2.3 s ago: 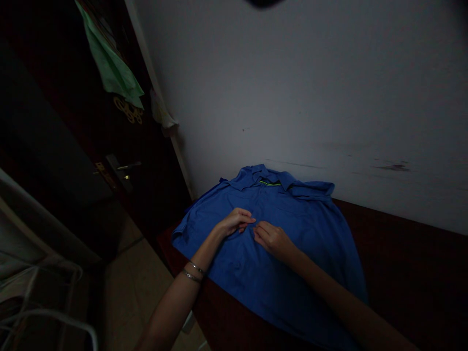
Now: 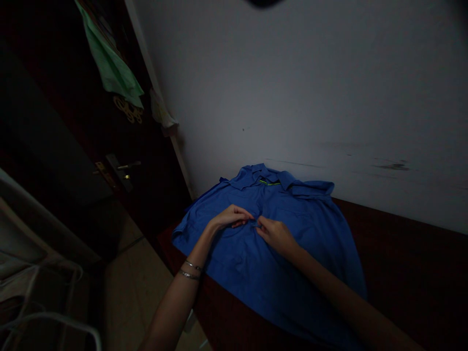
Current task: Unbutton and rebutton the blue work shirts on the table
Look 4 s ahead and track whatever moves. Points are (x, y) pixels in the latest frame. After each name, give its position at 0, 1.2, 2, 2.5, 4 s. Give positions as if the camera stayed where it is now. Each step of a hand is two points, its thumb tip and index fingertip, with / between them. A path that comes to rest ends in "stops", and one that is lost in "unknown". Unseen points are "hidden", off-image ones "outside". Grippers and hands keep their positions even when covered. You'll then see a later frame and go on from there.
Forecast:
left hand: (249, 219)/(254, 220) (242, 215)/(244, 219) (251, 236)/(260, 235) (249, 248)/(254, 252) (251, 232)/(244, 230)
right hand: (259, 229)/(257, 228) (243, 263)/(240, 261) (262, 229)/(255, 226) (264, 236)/(257, 232) (249, 243)/(250, 243)

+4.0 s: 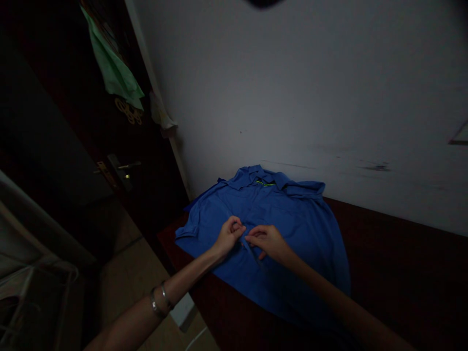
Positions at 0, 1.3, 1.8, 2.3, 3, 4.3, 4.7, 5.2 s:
left hand: (248, 228)/(241, 226) (248, 242)/(244, 242) (246, 245)/(246, 246) (246, 245)/(248, 244) (245, 243)/(242, 243) (249, 230)/(248, 232) (248, 226)/(247, 230) (247, 225)/(246, 230)
right hand: (245, 238)/(247, 238) (248, 241)/(250, 241) (248, 241)/(250, 243) (248, 239)/(250, 240) (248, 240)/(248, 243) (254, 232)/(250, 229) (256, 228)/(253, 227) (256, 228)/(255, 225)

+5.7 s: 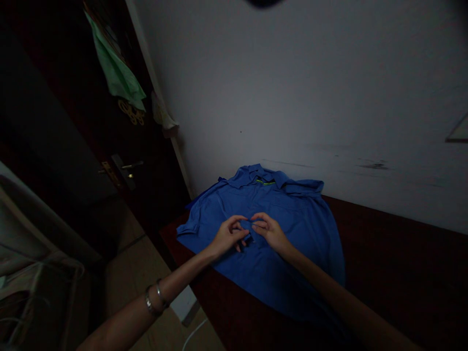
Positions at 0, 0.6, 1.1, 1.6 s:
left hand: (250, 232)/(247, 220) (236, 252)/(238, 244) (228, 227)/(230, 232) (229, 195)/(231, 198)
right hand: (252, 226)/(253, 220) (261, 221)/(258, 214) (288, 194)/(288, 189) (280, 176)/(286, 175)

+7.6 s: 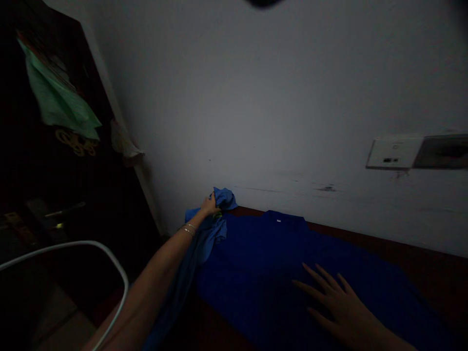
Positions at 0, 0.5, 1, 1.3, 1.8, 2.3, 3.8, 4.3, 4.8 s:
light blue work shirt: (195, 249) (183, 258) stops
dark royal blue work shirt: (289, 283) (289, 283) (297, 291) (301, 295) (323, 306) (258, 272) (259, 275) (248, 309) (246, 316)
left hand: (220, 208)/(212, 195) (237, 239)/(243, 229) (196, 318)/(228, 272) (207, 285)/(230, 272) (236, 278)/(248, 275) (182, 279)/(201, 270) (194, 200)/(196, 205) (139, 266)/(136, 274) (167, 322)/(168, 329)
right hand: (313, 312)/(298, 283) (294, 228)/(302, 217) unknown

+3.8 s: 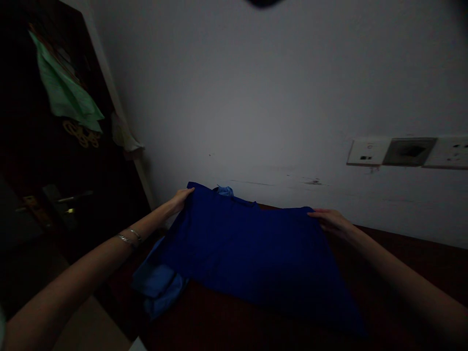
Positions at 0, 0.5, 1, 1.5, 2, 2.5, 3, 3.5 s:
dark royal blue work shirt: (252, 253) (242, 276) (240, 282) (240, 282) (243, 265) (245, 249) (247, 263) (248, 269)
left hand: (196, 190)/(198, 194) (154, 238)/(151, 245) (178, 280)/(178, 287) (205, 212)/(201, 214) unknown

